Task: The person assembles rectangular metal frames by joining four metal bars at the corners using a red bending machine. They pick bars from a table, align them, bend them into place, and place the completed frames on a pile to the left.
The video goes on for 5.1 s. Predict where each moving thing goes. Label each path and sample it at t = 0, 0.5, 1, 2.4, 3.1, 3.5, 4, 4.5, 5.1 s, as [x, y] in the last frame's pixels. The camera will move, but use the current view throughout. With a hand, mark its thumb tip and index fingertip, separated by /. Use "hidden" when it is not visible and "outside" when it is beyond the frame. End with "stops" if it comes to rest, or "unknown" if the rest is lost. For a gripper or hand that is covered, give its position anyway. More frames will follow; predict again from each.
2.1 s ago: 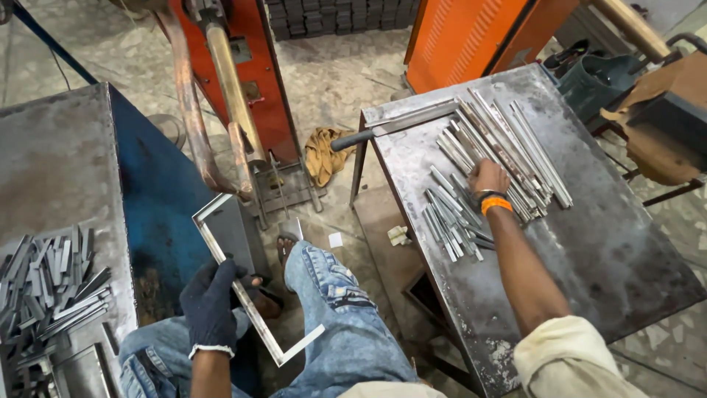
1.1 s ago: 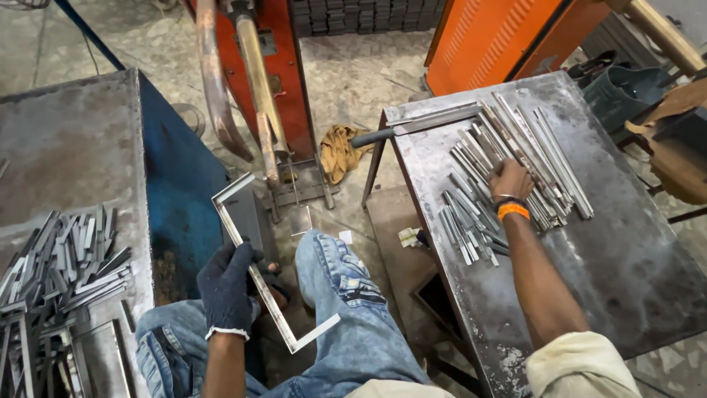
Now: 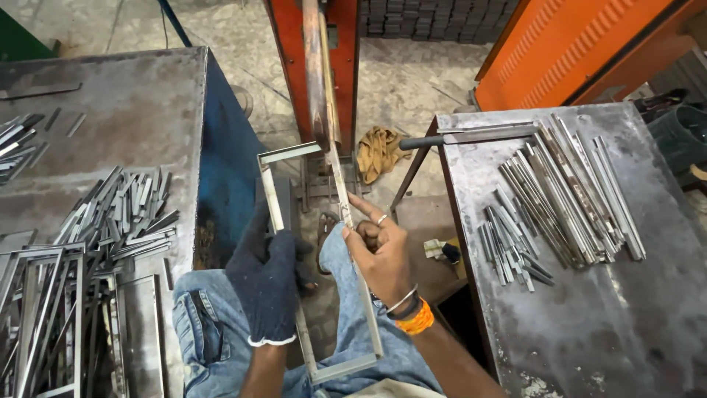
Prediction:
three-sided metal frame: [287, 265] [294, 272] [293, 279] [430, 206] [429, 207] [420, 210] [373, 264] [270, 297] [245, 265]
long metal bar: [353, 249] [353, 258] [355, 270] [433, 152] [432, 153] [428, 155] [377, 212] [252, 239] [228, 211]
left hand: [285, 236]/[270, 202] [293, 243]/[279, 209] [291, 245]/[282, 212] [339, 178]/[328, 163] [337, 176]/[331, 163] [334, 174]/[325, 152] [338, 235]/[336, 219] [305, 216]/[321, 212] [224, 177]/[262, 209]
right hand: [344, 231]/[349, 194] [344, 243]/[348, 204] [345, 249]/[350, 209] [386, 166]/[371, 150] [386, 167]/[372, 152] [385, 168]/[374, 153] [338, 219]/[326, 199] [359, 212]/[366, 177] [343, 199]/[343, 176]

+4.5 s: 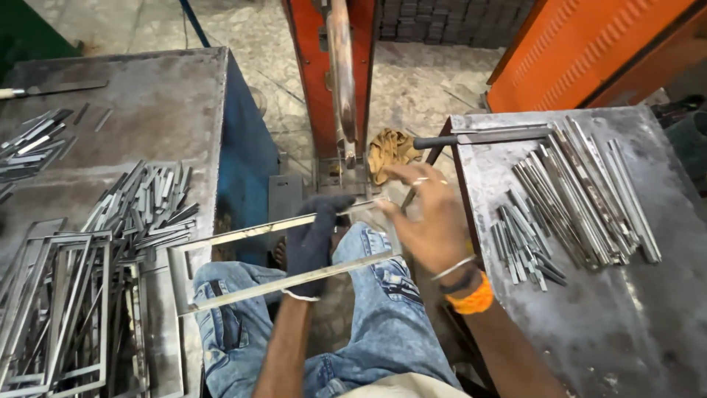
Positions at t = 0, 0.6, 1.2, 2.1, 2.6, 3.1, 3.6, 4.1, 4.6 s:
three-sided metal frame: [293, 282] [272, 242] [268, 211] [106, 256] [32, 357] [114, 353] [107, 360] [115, 355] [197, 302]
long metal bar: [276, 227] [257, 198] [254, 174] [224, 256] [175, 320] [191, 314] [181, 321] [186, 322] hidden
left hand: [327, 206]/[342, 203] [254, 165]/[288, 197] [264, 137]/[287, 177] [191, 237]/[172, 258] [143, 316]/[137, 328] [194, 339]/[175, 349] [177, 345]/[175, 354] [183, 350]/[184, 355] [189, 272]/[183, 267]
right hand: [380, 201]/[389, 167] [364, 190]/[364, 168] [362, 172]/[360, 155] [388, 242]/[392, 232] [381, 267]/[383, 260] [377, 271]/[377, 264] [382, 273]/[382, 266] [378, 275]/[377, 267] [383, 275]/[383, 267]

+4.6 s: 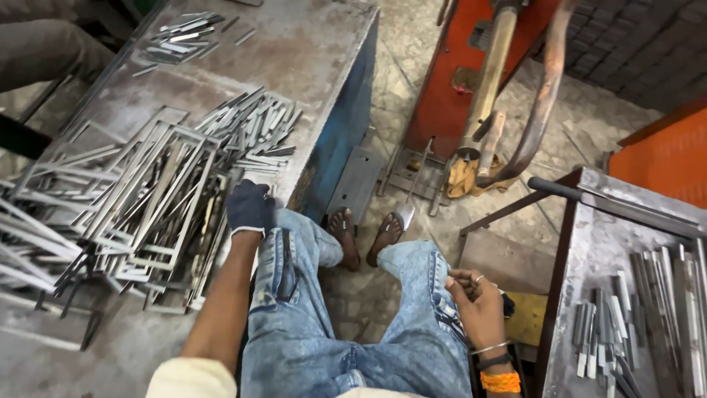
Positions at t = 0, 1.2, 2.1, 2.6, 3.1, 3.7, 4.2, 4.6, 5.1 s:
short metal bar: hidden [490, 256] [485, 265] [436, 194] [477, 182] [473, 183] [470, 182] [407, 177] [355, 185]
long metal bar: hidden hidden [645, 309] [625, 282] [586, 216] [592, 217] [593, 211] [481, 204] [426, 204]
left hand: [271, 198]/[267, 191] [504, 249]/[506, 232] [496, 263]/[497, 248] [439, 197]/[439, 187] [479, 189]/[476, 166] [483, 183]/[480, 169] [483, 183]/[481, 164] [410, 189]/[383, 149] [475, 230]/[476, 220]
right hand: [447, 282]/[449, 275] [597, 281]/[603, 283] [627, 307]/[630, 308] [677, 238]/[682, 224] [516, 194]/[519, 169] [518, 194]/[516, 172] [515, 191]/[515, 171] [512, 236]/[522, 226] [500, 249]/[500, 245]

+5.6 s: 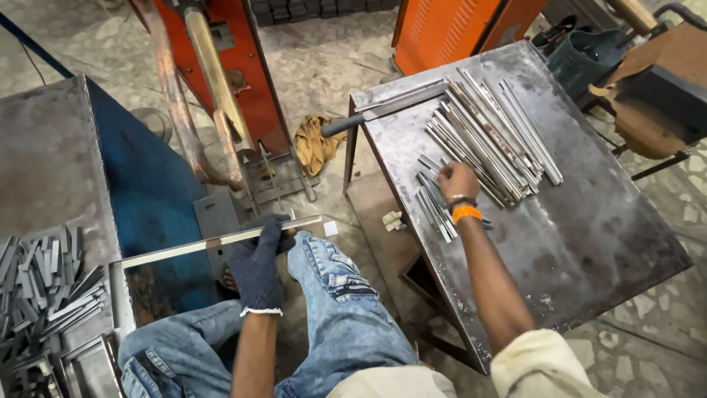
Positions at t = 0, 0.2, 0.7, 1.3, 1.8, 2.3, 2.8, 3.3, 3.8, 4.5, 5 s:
short metal bar: [118, 296] [123, 287] [115, 294] [107, 304] [26, 358] outside [3, 340] [36, 351] [165, 367] [282, 381] outside
long metal bar: [219, 241] [224, 238] [218, 240] [209, 244] [137, 254] [112, 243] [118, 241] [144, 251] [250, 265] [212, 316] [209, 325]
short metal bar: hidden hidden hidden [440, 176] [264, 203] [250, 192] [250, 195] [259, 206] [306, 207] [194, 215] [171, 200]
long metal bar: hidden hidden hidden hidden hidden hidden hidden hidden hidden [453, 146] [304, 273]
left hand: [273, 223]/[277, 219] [275, 224]/[280, 218] [273, 224]/[276, 217] [263, 224]/[267, 218] [195, 217]/[198, 208] [175, 202]/[182, 197] [177, 201]/[183, 198] [185, 228]/[199, 230] [268, 245]/[267, 243] [201, 267]/[209, 265] [180, 276]/[150, 249]
right hand: [435, 175]/[441, 173] [427, 180]/[432, 179] [427, 186]/[434, 184] [425, 175]/[428, 178] [263, 211]/[261, 182] [246, 195]/[247, 173] [245, 197]/[243, 171] [254, 208]/[266, 172] [351, 188]/[357, 184] [448, 153]/[451, 153] [287, 264]/[284, 213]

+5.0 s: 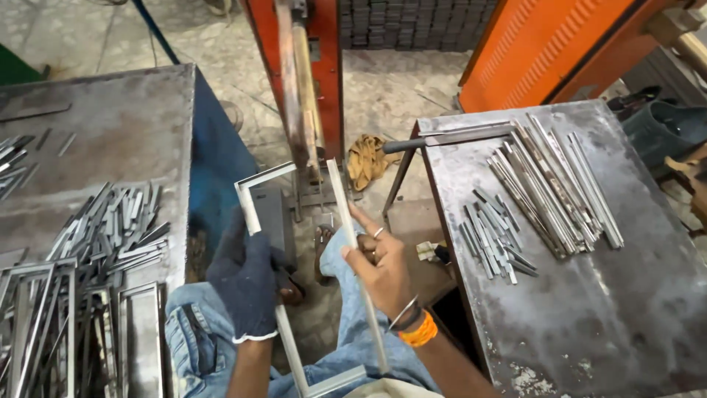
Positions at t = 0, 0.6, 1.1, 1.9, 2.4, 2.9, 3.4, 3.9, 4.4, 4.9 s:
short metal bar: [336, 381] [333, 378] [332, 372] [498, 193] [498, 188] [499, 193] [501, 191] [495, 186] stops
long metal bar: [271, 287] [281, 278] [281, 272] [412, 217] [415, 221] [415, 218] [418, 216] stops
short metal bar: [266, 175] [281, 173] [281, 171] [320, 194] stops
long metal bar: [358, 263] [338, 266] [337, 261] [413, 168] [410, 161] [410, 169] [411, 167] [405, 166] stops
left hand: [259, 238]/[239, 211] [272, 230]/[260, 202] [276, 229]/[264, 202] [302, 191]/[294, 191] [319, 180]/[319, 166] [320, 182]/[313, 167] stops
right hand: [345, 252]/[351, 206] [325, 254]/[327, 209] [327, 251]/[332, 205] [375, 175]/[370, 161] [364, 171]/[347, 155] [368, 174]/[346, 160] [365, 173]/[346, 157] [361, 174]/[340, 161] [370, 170]/[346, 159] [373, 171]/[345, 159]

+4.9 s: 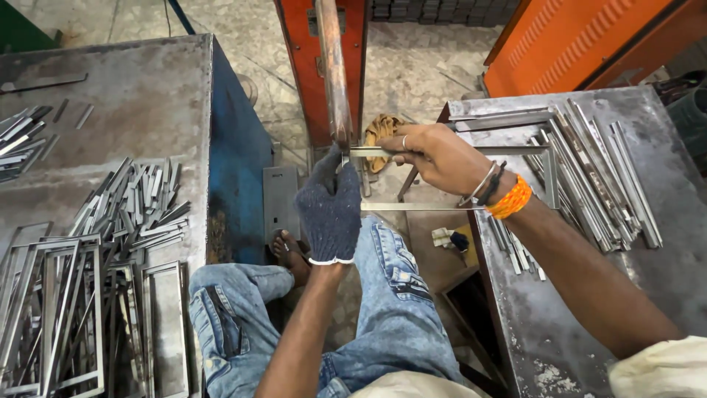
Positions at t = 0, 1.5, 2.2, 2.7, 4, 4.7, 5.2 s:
short metal bar: [551, 178] [154, 275] [137, 247] [134, 224] hidden hidden hidden
long metal bar: [453, 207] [283, 273] [264, 254] [254, 232] [87, 325] [145, 338] hidden
short metal bar: [347, 177] [379, 220] [365, 201] [356, 183] [122, 253] [151, 276] hidden
long metal bar: [449, 151] [262, 217] [245, 198] [237, 176] [116, 344] [175, 332] hidden
left hand: [347, 168]/[339, 152] [331, 199]/[336, 188] [235, 163]/[266, 201] [236, 140]/[259, 178] [89, 334]/[92, 341] [178, 341]/[168, 349] [168, 249]/[164, 243]
right hand: [408, 159]/[378, 144] [389, 206]/[392, 181] [362, 198]/[363, 169] [353, 175]/[353, 153] [308, 298]/[304, 283] [321, 292]/[316, 282] [329, 291]/[327, 283]

